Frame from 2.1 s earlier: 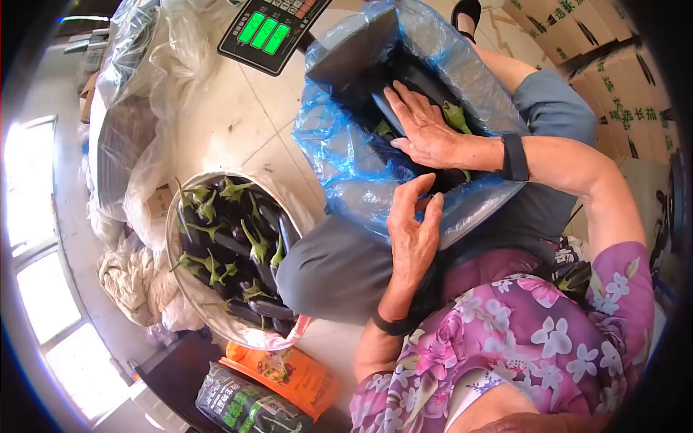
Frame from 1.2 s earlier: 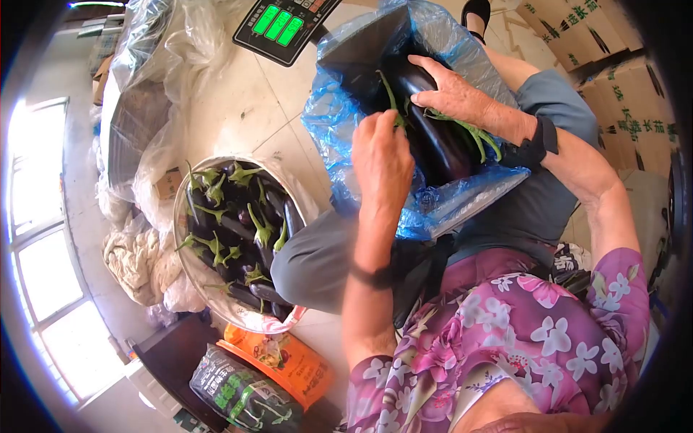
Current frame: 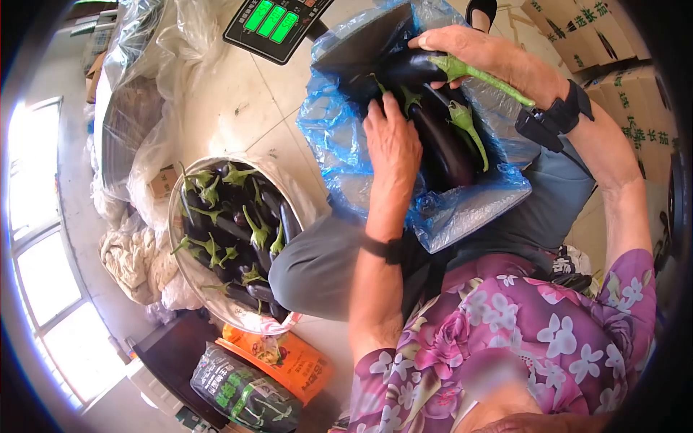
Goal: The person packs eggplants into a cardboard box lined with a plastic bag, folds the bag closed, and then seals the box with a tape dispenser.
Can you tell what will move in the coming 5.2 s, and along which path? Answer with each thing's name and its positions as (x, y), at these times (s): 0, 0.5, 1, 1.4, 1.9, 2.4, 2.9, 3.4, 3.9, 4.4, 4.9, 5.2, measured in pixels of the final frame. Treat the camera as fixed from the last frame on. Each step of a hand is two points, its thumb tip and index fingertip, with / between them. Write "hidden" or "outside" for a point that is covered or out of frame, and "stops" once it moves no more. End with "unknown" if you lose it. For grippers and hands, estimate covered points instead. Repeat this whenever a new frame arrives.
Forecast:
cardboard box lined with blue plastic bag: (417, 124) (417, 124) (417, 124) (417, 124) (417, 124) (417, 124) (435, 126) (442, 116) stops
glossy black eggplant with long stem: (405, 68) (396, 71) (412, 80) (413, 72) (420, 74) (463, 81) stops
dark plump eggplant: (409, 146) (408, 142) (411, 145) (404, 148) (407, 149) (426, 145) (426, 145) (426, 145) (426, 141) (443, 159) (450, 183) (435, 174)
long purple eggplant with thin stem: (442, 146) (442, 146) (442, 146) (442, 146) (442, 146) (442, 146) (442, 146) (442, 146) (458, 145) (458, 141) (445, 139) (445, 135)
left hand: (402, 120)/(387, 96) (395, 110)/(388, 105) (397, 119)/(379, 103) (395, 117)/(374, 88) (392, 128)/(374, 93) (369, 110)/(344, 83) (341, 113)/(340, 107) (351, 85)/(327, 64) (408, 105)/(395, 73) (411, 121)/(396, 99) (382, 117)/(368, 91) (375, 101)/(365, 78)
right hand: (426, 42)/(413, 50) (417, 43)/(407, 54) (362, 85)/(366, 86) (421, 105)/(410, 93) (431, 115)/(425, 100) (432, 113)/(436, 100) (498, 65)/(487, 62) (488, 91)/(488, 75) (447, 108)/(467, 112) (435, 138)/(445, 146) (420, 152)/(423, 150) (422, 156)/(425, 152)

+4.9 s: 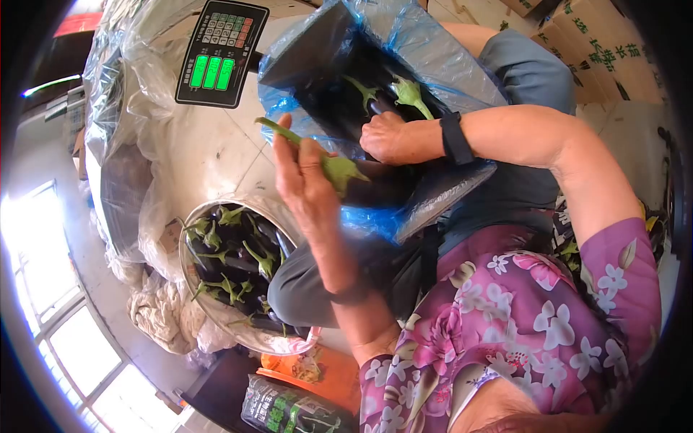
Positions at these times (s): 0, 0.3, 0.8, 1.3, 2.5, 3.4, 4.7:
dark plump eggplant: (374, 184) (370, 176) (373, 150) (373, 143) (367, 138) stops
left hand: (308, 139)/(292, 118) (305, 123)/(294, 103) (347, 100)/(317, 85) (357, 96)/(331, 82) (301, 46)/(299, 37) (352, 40)/(346, 25) (271, 118)/(258, 113)
right hand: (378, 150)/(381, 148) (383, 153)/(386, 148) (408, 144)/(404, 138) (419, 151)/(411, 144) (428, 119)/(415, 112) (421, 52)/(422, 43) outside

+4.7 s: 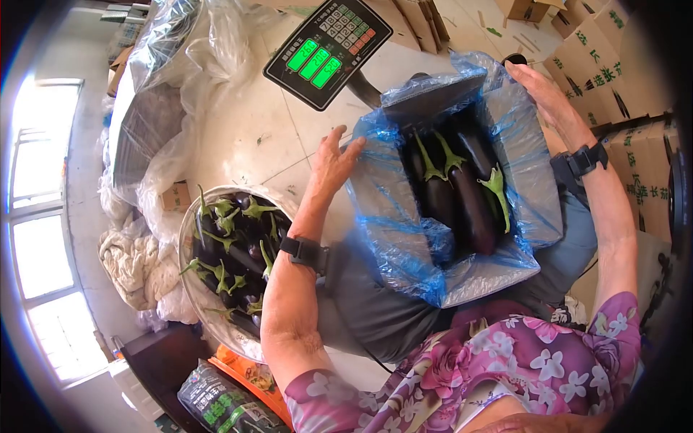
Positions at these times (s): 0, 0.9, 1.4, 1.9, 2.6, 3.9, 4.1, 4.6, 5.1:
slender dark eggplant: hidden hidden hidden hidden (244, 272) (254, 271) (260, 285) (295, 266) (295, 266)
left hand: (361, 142)/(344, 129) (409, 149)/(411, 137) (419, 168)/(420, 158) (423, 186)/(424, 177) (269, 288)/(266, 277) (242, 284)/(237, 275) (249, 316)/(243, 299) (269, 285)/(247, 280) (222, 221)/(216, 219)
right hand: (510, 65)/(501, 71) (506, 166)/(504, 153) (509, 274)/(508, 256) (495, 249)/(487, 228) (481, 238)/(461, 237) stops

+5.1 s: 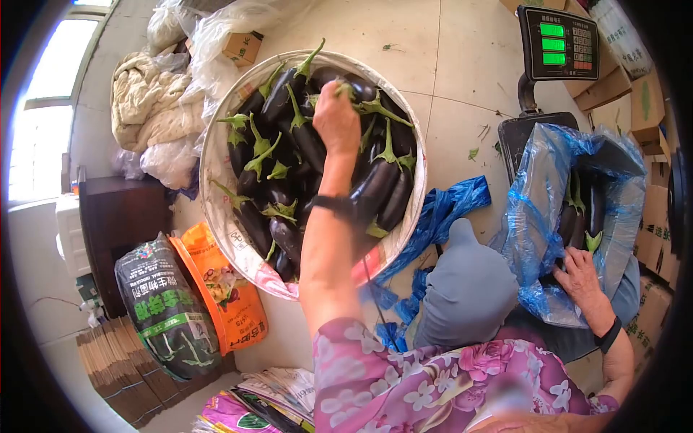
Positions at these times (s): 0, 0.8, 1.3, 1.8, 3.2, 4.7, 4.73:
long purple eggplant with thin stem: (578, 232) (578, 232) (578, 232) (579, 245) (630, 284) (387, 206) (379, 206)
large purple eggplant with thick stem: (341, 87) (383, 153) (451, 156) (547, 204) (637, 234) (626, 236) (625, 235)
left hand: (343, 90)/(336, 83) (311, 224)/(317, 211) (368, 212)/(373, 192) (505, 209)/(504, 180) (611, 244)/(614, 228) (386, 155)/(370, 126) (378, 157)/(363, 131)
right hand: (562, 275)/(557, 266) (574, 281)/(569, 273) (590, 276)/(597, 257) (557, 267)/(585, 226) (632, 303)/(620, 263) (604, 288)/(612, 264) (604, 287)/(612, 263)

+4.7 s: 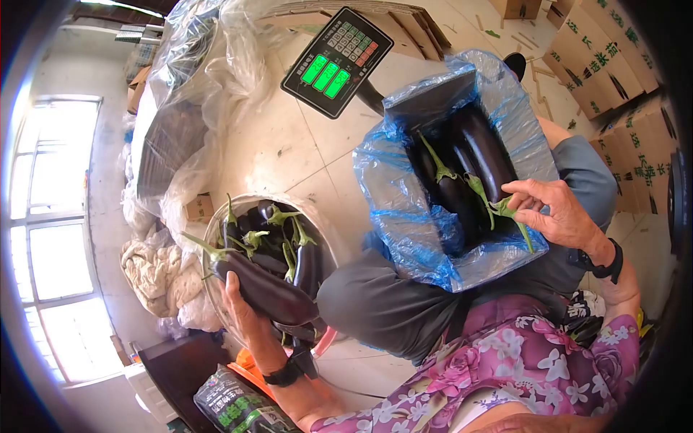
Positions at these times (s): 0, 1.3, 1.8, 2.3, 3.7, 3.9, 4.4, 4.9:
long purple eggplant with thin stem: (266, 290) (439, 240) (470, 204) (476, 218) (483, 203) (483, 202) (468, 213) (482, 206)
large purple eggplant with thick stem: (485, 155) (488, 158) (493, 158) (501, 172) (443, 198) (443, 200) (427, 191) (427, 190)
left hand: (228, 276)/(231, 261) (453, 202)/(428, 183) (453, 184)/(433, 169) (465, 176)/(471, 172) (447, 193)/(450, 194) (443, 194)/(447, 198) (418, 184)/(437, 192) (428, 187)/(429, 186)
right hand: (519, 218)/(508, 188) (512, 216)/(514, 158) (528, 199)/(520, 163) (550, 267)/(552, 200) (493, 183)/(489, 173) (489, 180)/(482, 172) (472, 204)/(461, 185) (479, 217)/(484, 212)

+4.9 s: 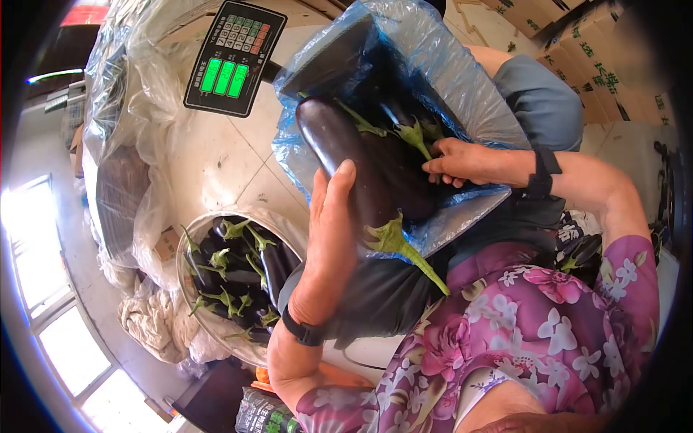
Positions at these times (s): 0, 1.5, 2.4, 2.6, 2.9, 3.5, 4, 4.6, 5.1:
glossy black eggplant with long stem: (398, 114) (429, 75) (206, 306) (236, 314) (240, 303) (251, 302) (249, 304) (235, 313) (235, 313)
long purple eggplant with thin stem: (405, 175) (405, 175) (405, 175) (405, 175) (405, 175) (405, 175) (405, 175) (433, 151) (436, 152)
large purple eggplant with thick stem: (349, 165) (382, 157) (352, 144) (352, 144) (352, 144) (352, 144) (352, 144) (352, 144) (355, 138)
left hand: (345, 163)/(352, 158) (385, 168)/(359, 155) (217, 321)/(216, 311) (242, 315)/(242, 314) (248, 303)/(240, 310) (260, 307)/(253, 310) (257, 307)/(251, 309) (275, 280)/(251, 251) (363, 228)/(379, 179)
right hand: (429, 170)/(435, 163) (494, 175)/(496, 188) outside outside outside outside (451, 165)/(438, 139) (444, 155)/(444, 103) (434, 157)/(442, 104)

